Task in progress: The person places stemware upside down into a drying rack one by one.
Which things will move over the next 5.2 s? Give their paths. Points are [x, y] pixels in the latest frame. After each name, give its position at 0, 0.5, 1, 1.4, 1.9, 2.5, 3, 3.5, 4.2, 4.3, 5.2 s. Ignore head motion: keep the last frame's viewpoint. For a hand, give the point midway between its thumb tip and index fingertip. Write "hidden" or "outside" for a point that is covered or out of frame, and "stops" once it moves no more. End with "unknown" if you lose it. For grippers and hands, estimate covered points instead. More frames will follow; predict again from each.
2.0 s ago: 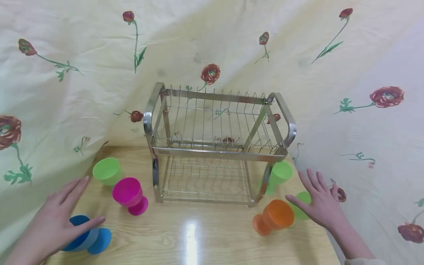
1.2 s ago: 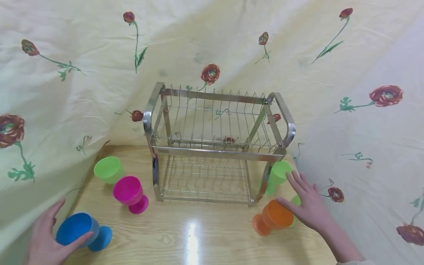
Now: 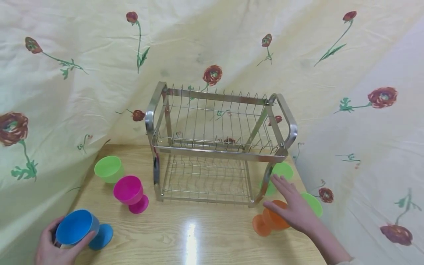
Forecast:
blue plastic goblet: [85, 230] [90, 220] [140, 208] [179, 197] [190, 192] [191, 193] [199, 199] [198, 204] [198, 209] [199, 209] [207, 206]
left hand: [82, 224] [85, 212] [138, 198] [177, 187] [188, 185] [188, 186] [189, 197] [193, 209] [191, 214] [191, 213] [199, 214]
right hand: [274, 189] [255, 202] [227, 211] [212, 206] [208, 199] [208, 201] [219, 202] [217, 203] [217, 206] [217, 204] [221, 208]

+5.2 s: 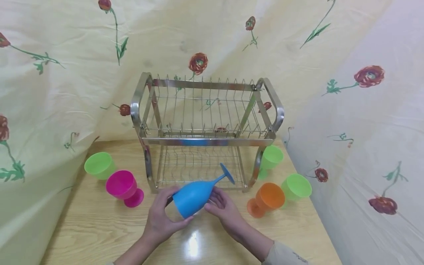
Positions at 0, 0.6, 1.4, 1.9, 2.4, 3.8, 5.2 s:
blue plastic goblet: [199, 194] [200, 191] [201, 192] [217, 185] [251, 134] [245, 95] [243, 95]
left hand: [193, 203] [195, 201] [196, 204] [169, 179] [138, 106] [144, 110] [120, 122]
right hand: [214, 195] [212, 186] [210, 186] [228, 178] [258, 131] [253, 89] [279, 112]

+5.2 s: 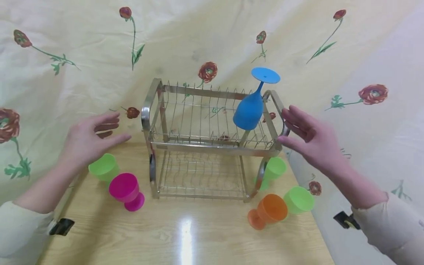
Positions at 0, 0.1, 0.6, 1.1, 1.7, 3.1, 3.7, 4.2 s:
pink plastic goblet: [127, 191] [127, 191] [127, 191] [127, 191] [127, 191] [175, 195] [185, 192] [186, 193]
left hand: [132, 126] [126, 133] [116, 173] [123, 188] [129, 186] [174, 186] [182, 183] [182, 184]
right hand: [289, 124] [285, 134] [256, 179] [231, 192] [221, 197] [194, 204] [199, 204] [202, 203]

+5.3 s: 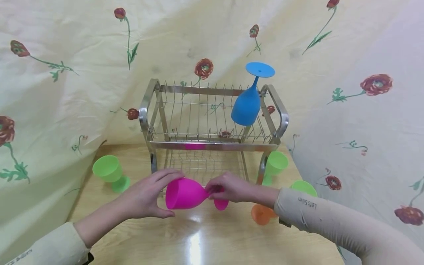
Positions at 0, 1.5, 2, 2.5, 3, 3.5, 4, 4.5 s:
pink plastic goblet: [192, 194] [195, 196] [199, 193] [201, 191] [202, 188] [203, 187] [205, 186] [207, 185]
left hand: [185, 196] [186, 203] [191, 201] [194, 200] [196, 199] [198, 198] stops
right hand: [214, 197] [220, 206] [211, 195] [209, 189] [211, 186] [211, 184] [211, 182] [215, 183]

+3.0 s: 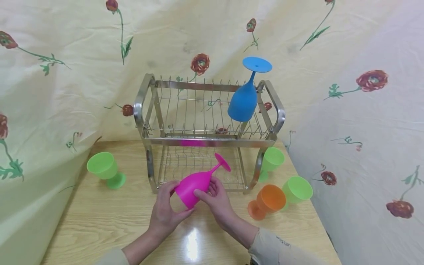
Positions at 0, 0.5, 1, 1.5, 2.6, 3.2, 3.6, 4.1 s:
pink plastic goblet: [199, 185] [199, 184] [201, 183] [204, 182] [236, 149] [215, 78] [204, 85] [204, 93]
left hand: [193, 196] [195, 195] [196, 194] [196, 197] [142, 106] [150, 107] stops
right hand: [207, 183] [207, 181] [208, 179] [212, 180] [245, 147] [222, 76] [209, 84] [209, 92]

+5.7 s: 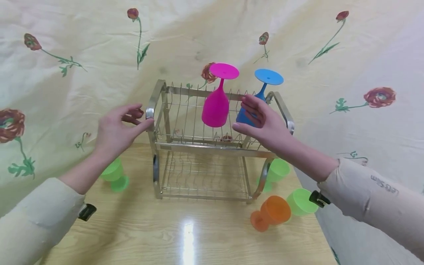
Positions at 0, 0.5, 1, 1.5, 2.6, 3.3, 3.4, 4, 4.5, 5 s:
green plastic goblet: [115, 174] [115, 174] [115, 174] [115, 174] [114, 171] [124, 184] [130, 187] [173, 193] [189, 190] [189, 188]
left hand: [155, 114] [127, 134] [118, 154] [113, 163] [116, 165] [126, 174] [132, 177] [173, 183] [188, 181] [187, 179]
right hand: [245, 110] [214, 163] [202, 189] [206, 195] [206, 199] [201, 200] [200, 201] [199, 201] [204, 201] [205, 200]

